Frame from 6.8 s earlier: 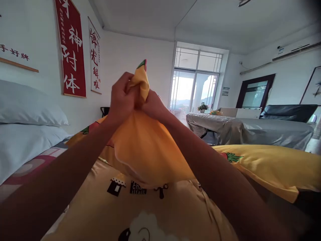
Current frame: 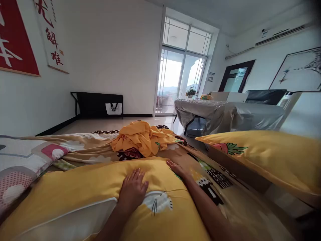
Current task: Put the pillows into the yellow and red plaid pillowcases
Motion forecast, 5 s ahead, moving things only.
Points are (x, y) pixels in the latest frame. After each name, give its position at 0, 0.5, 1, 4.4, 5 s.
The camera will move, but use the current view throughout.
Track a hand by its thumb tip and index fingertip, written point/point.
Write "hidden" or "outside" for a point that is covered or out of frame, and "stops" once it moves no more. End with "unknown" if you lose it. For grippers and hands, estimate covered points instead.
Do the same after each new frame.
yellow cartoon-print pillowcase: (108, 191) (107, 193) (112, 183) (113, 182) (112, 179)
white pillow: (75, 224) (72, 225) (88, 211) hidden (110, 203)
left hand: (145, 181)/(144, 172) (142, 177)/(144, 174) (131, 171)/(136, 169) unknown
right hand: (164, 165)/(165, 162) (143, 160)/(146, 162) (142, 200)/(144, 188) (167, 166)/(162, 159) (167, 166)/(162, 158)

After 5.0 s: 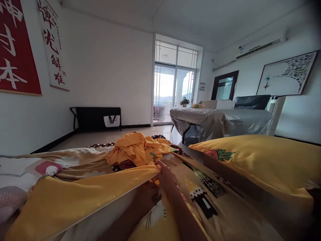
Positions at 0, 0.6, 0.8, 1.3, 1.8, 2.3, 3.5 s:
white pillow: (100, 221) (102, 218) (100, 220) (106, 216) (99, 224) (99, 222) (100, 220)
left hand: (158, 194)/(157, 199) (160, 194)/(164, 187) (160, 195)/(164, 189) (160, 194)/(164, 191) (163, 192)/(168, 186) (164, 193)/(168, 184) (157, 196)/(165, 191)
right hand: (157, 176)/(153, 169) (157, 174)/(152, 171) (156, 175)/(151, 173) (163, 177)/(158, 176) (161, 177)/(154, 174) (160, 178)/(152, 175) (159, 174)/(158, 175)

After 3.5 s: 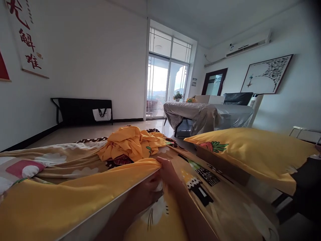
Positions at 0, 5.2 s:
yellow cartoon-print pillowcase: (100, 191) (112, 198)
right hand: (158, 168)/(157, 169) (168, 158)/(165, 150)

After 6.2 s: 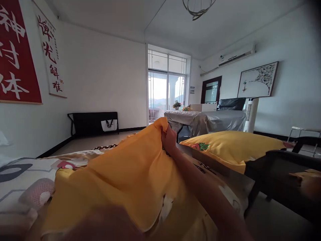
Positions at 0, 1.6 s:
yellow cartoon-print pillowcase: (123, 184) (105, 188)
left hand: (112, 160)/(121, 162) (88, 139)/(87, 139)
right hand: (162, 129)/(161, 131) (162, 113)/(160, 116)

